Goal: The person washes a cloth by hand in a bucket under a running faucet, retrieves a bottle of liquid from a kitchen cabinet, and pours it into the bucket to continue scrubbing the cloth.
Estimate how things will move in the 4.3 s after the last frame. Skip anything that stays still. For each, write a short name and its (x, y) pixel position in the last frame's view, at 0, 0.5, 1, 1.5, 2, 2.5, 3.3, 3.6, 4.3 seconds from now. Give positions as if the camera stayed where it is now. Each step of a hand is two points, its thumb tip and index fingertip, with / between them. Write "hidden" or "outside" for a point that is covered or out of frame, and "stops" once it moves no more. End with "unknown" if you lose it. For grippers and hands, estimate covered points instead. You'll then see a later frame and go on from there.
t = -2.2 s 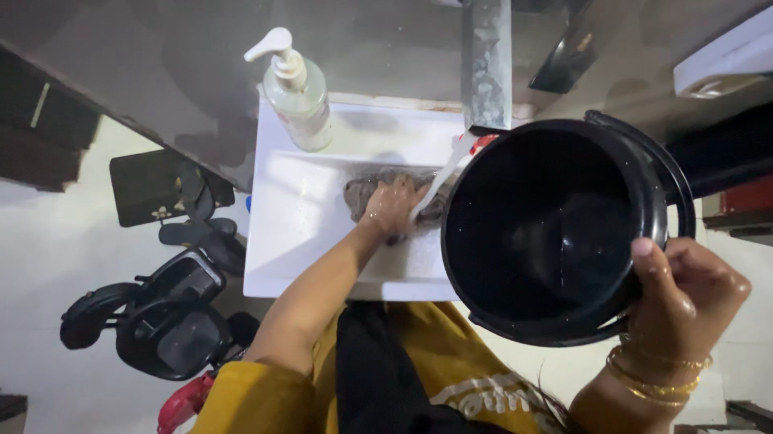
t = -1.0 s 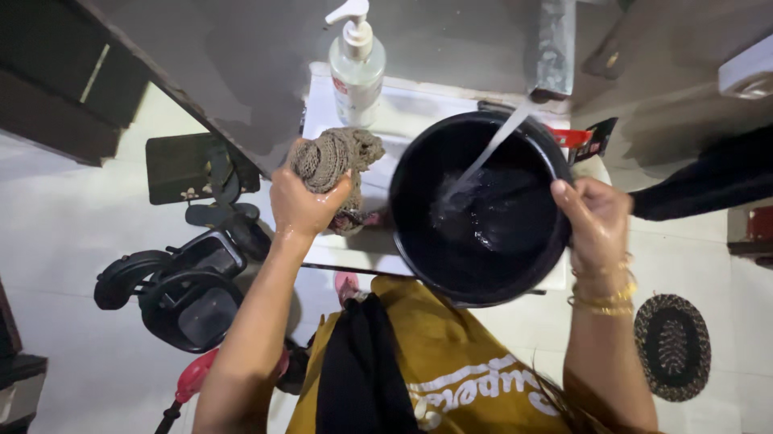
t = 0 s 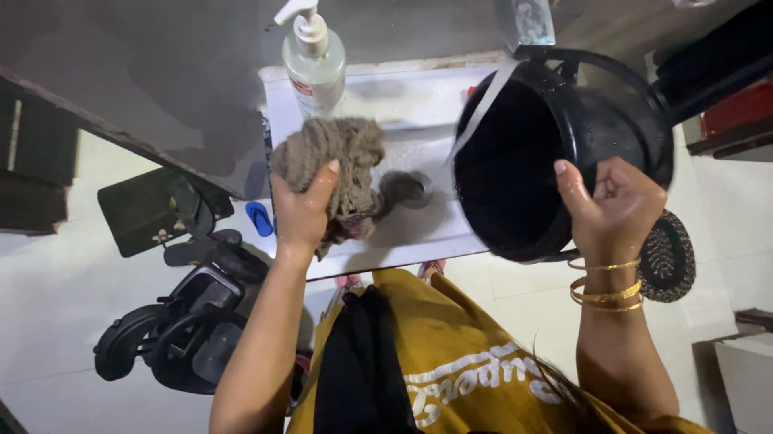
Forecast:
black plastic bucket: (550, 159) (459, 165) (476, 161) (455, 161) (453, 168) stops
grey-brown knitted cloth: (336, 171) (310, 117) (337, 129) (459, 168) (471, 142) (467, 142) (451, 173) (446, 170) (448, 191)
left hand: (340, 166)/(329, 147) (279, 111)/(271, 74) (269, 118)/(298, 78) (420, 139)/(399, 137) (473, 141)/(457, 121) (491, 113)/(466, 103) (458, 208)/(430, 201) (458, 199)/(439, 194) (450, 172)/(444, 166)
right hand: (558, 162)/(589, 200) (542, 137)/(557, 139) (395, 200)/(384, 133) (482, 129)/(468, 119) (487, 89)/(482, 80) (467, 174)/(458, 112) (462, 139)/(458, 121) (469, 134)/(464, 128) (472, 143)/(464, 129)

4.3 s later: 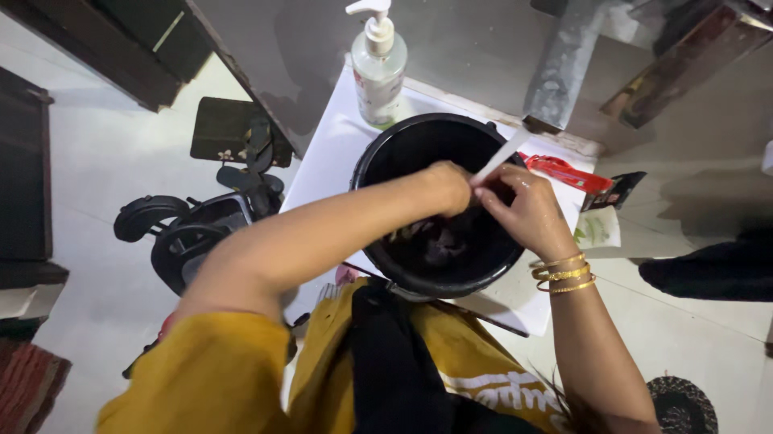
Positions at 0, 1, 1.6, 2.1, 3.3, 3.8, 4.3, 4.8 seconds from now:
grey-brown knitted cloth: (444, 229) (442, 97) (451, 200) (450, 199) (493, 192) (472, 182) (464, 178) (457, 164)
left hand: (461, 216)/(460, 209) outside (426, 215)/(434, 208) (449, 185)/(452, 188) (443, 158)/(475, 170) (453, 126)/(483, 144) (421, 140)/(471, 169) (442, 149)/(431, 118)
right hand: (479, 193)/(480, 178) (473, 227)/(457, 170) (477, 193)/(474, 168) (471, 219)/(457, 156) (539, 191)/(530, 149) (558, 159)/(481, 143) (447, 192)/(476, 154) (526, 158)/(490, 134)

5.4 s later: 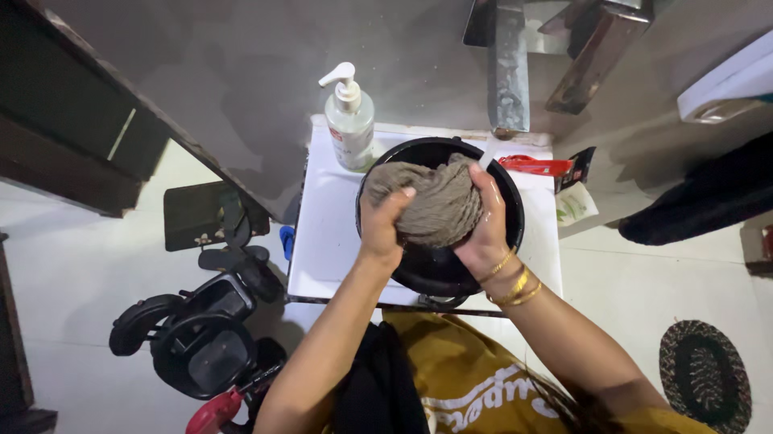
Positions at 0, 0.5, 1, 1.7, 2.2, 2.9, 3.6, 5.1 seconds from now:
black plastic bucket: (440, 219) (440, 219) (440, 219) (471, 228) (540, 228) (496, 220) (476, 221) (446, 213)
grey-brown knitted cloth: (431, 200) (440, 219) (425, 200) (321, 256) (326, 261) (329, 259) (331, 258) (354, 250)
left hand: (409, 195)/(415, 175) (477, 263)/(505, 238) (483, 262)/(478, 259) (325, 254)/(321, 241) (330, 253)/(325, 238) (331, 258)/(324, 242) (330, 260)/(323, 244) (312, 244)/(299, 230)
right hand: (477, 168)/(451, 165) (415, 177)/(405, 191) (430, 159)/(415, 189) (533, 220)/(533, 217) (616, 223)/(618, 233) (535, 204)/(547, 214) (493, 205)/(527, 225) (532, 190)/(512, 185)

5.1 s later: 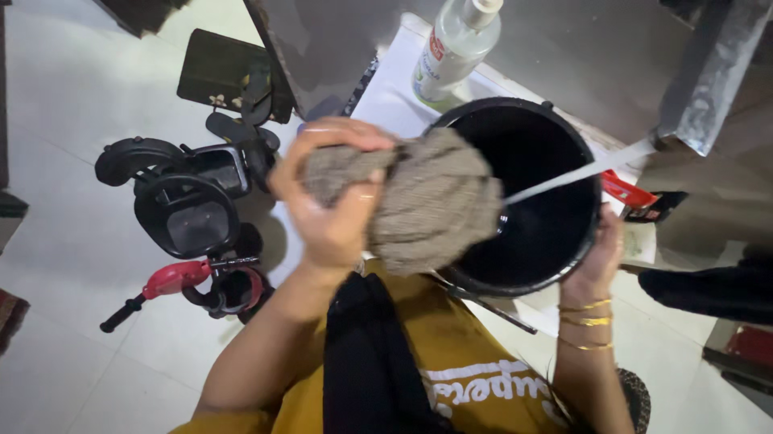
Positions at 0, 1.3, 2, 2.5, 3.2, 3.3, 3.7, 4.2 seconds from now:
black plastic bucket: (512, 197) (530, 187) hidden hidden hidden hidden hidden hidden
grey-brown knitted cloth: (417, 199) (539, 195) hidden hidden hidden hidden hidden hidden
left hand: (376, 172)/(370, 149) (600, 304)/(602, 299) outside outside outside outside outside outside
right hand: (605, 210)/(585, 195) (593, 241)/(589, 241) outside outside outside outside outside outside

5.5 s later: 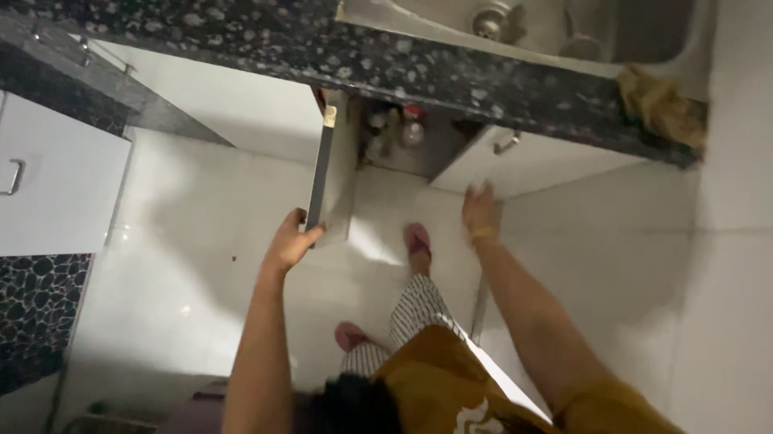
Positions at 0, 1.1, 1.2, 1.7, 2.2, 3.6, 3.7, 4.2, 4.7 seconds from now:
bottle of pink liquid: hidden (412, 158) (412, 175) (437, 303) outside outside outside outside outside
white bottle cap: hidden hidden hidden (447, 303) (477, 402) outside outside outside outside
black pebble-patterned cabinet door: (335, 166) (340, 194) (345, 201) (405, 146) (386, 118) stops
left hand: (328, 227)/(313, 222) (338, 235)/(328, 225) (345, 239)/(334, 229) (408, 234)/(407, 212) outside outside outside outside outside
right hand: (468, 185)/(486, 178) (405, 155)/(410, 149) (409, 169)/(413, 163) (437, 299)/(440, 286) (460, 419)/(453, 403) outside outside outside outside

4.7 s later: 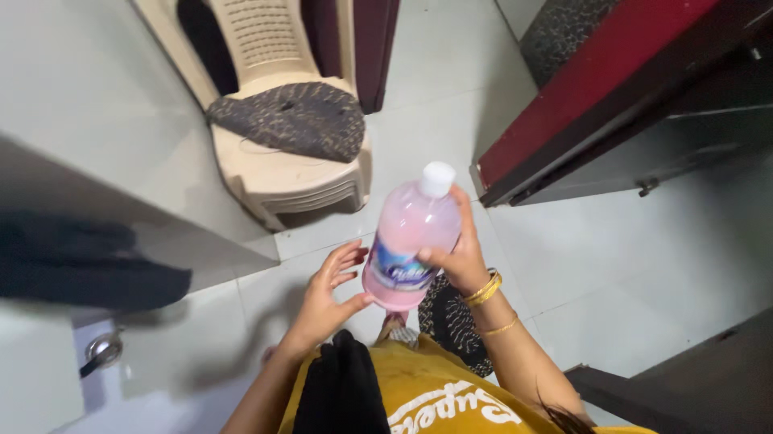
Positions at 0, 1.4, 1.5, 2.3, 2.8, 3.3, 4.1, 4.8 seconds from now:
bottle of pink liquid: (411, 245) outside outside outside outside outside outside outside
white bottle cap: (437, 178) outside outside outside outside outside outside outside
left hand: (372, 297)/(356, 244) outside outside outside outside outside outside outside
right hand: (420, 252)/(442, 185) outside outside outside outside outside outside outside

